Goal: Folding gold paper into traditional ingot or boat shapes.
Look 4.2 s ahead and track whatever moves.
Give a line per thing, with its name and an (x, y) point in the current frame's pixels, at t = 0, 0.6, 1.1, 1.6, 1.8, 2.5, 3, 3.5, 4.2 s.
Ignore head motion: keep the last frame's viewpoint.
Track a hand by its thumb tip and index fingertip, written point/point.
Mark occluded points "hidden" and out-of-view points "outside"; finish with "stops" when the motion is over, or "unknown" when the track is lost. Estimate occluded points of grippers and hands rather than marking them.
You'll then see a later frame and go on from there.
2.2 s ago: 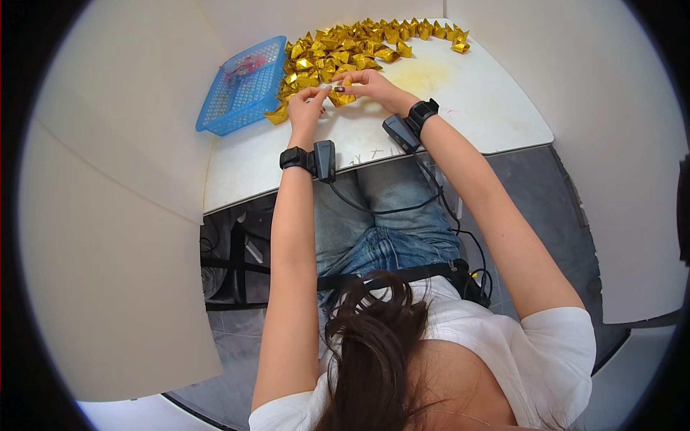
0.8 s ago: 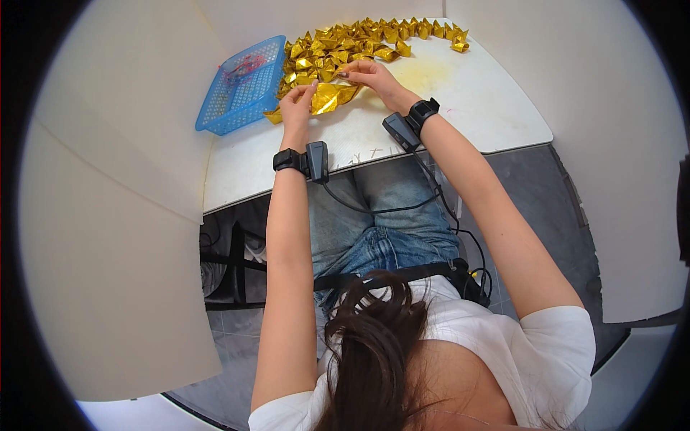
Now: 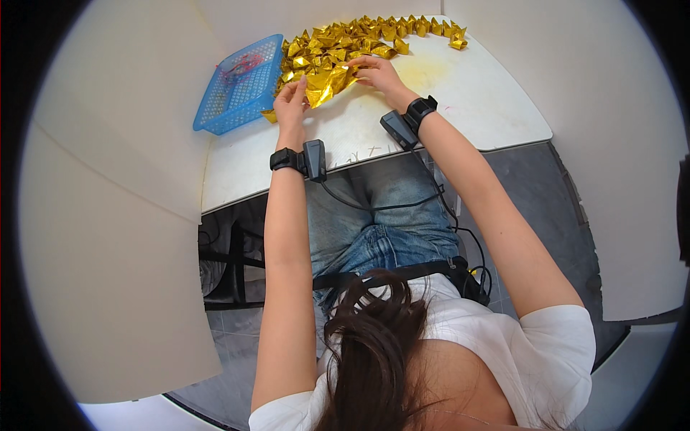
left hand: (304, 79)/(308, 84) (290, 81)/(295, 86) (285, 82)/(289, 86) (279, 81)/(282, 86) (283, 80)/(293, 84) (317, 85)/(316, 84) (317, 85)/(314, 83) (313, 83)/(310, 80) (307, 87)/(309, 77)
right hand: (357, 74)/(347, 65) (355, 74)/(355, 70) (356, 72)/(354, 66) (354, 71)/(353, 63) (359, 70)/(358, 64) (352, 73)/(343, 67) (353, 71)/(345, 63) (348, 76)/(340, 71) (344, 91)/(335, 77)

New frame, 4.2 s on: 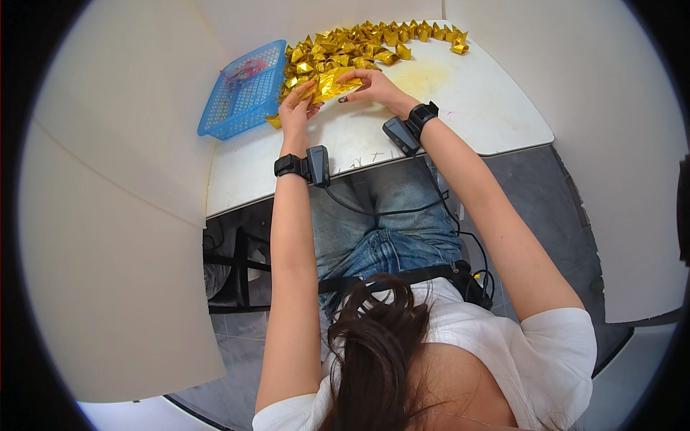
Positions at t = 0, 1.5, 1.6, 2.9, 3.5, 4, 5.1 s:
left hand: (311, 93)/(312, 83) (327, 94)/(324, 91) (327, 94)/(324, 92) (309, 84)/(319, 90) stops

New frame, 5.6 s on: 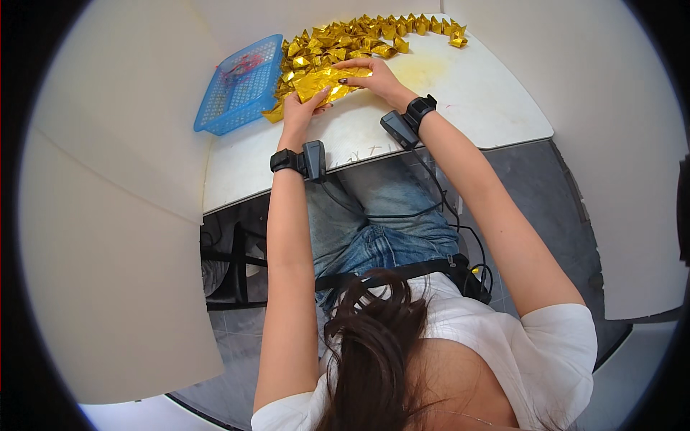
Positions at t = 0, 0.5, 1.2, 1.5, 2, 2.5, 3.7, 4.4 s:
gold foil paper sheet: (328, 84) (323, 80) (318, 73) (316, 73) (331, 79) (334, 80) (335, 82) (334, 86)
left hand: (326, 89)/(325, 89) (319, 85)/(317, 87) (308, 82)/(307, 83) (308, 82)/(308, 82) (319, 86)/(317, 76) (322, 88)/(320, 75) (327, 95)/(321, 78) (316, 93)/(320, 88)
right hand: (346, 83)/(337, 68) (347, 67)/(339, 61) (353, 62)/(342, 73) (349, 64)/(339, 73) (346, 73)/(349, 77) (342, 80)/(353, 83) (342, 79)/(352, 81) (346, 94)/(332, 85)

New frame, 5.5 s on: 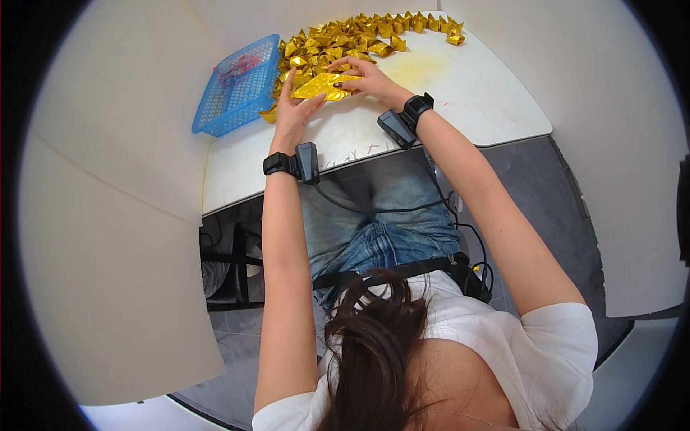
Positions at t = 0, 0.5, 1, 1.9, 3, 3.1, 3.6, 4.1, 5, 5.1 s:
left hand: (320, 95)/(302, 71) (315, 92)/(312, 82) (319, 93)/(314, 80) (311, 88)/(316, 75) (315, 91)/(310, 75) (314, 90)/(312, 79) (305, 91)/(306, 89) (324, 97)/(320, 89) (314, 88)/(318, 86) (313, 84)/(319, 83)

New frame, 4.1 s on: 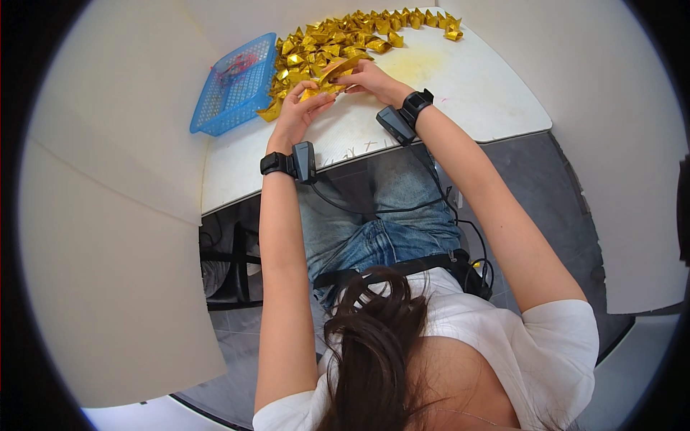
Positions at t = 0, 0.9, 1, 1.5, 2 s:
left hand: (322, 95)/(317, 88) (312, 86)/(316, 84) (311, 83)/(316, 81) (316, 91)/(311, 85) (315, 88)/(313, 74)

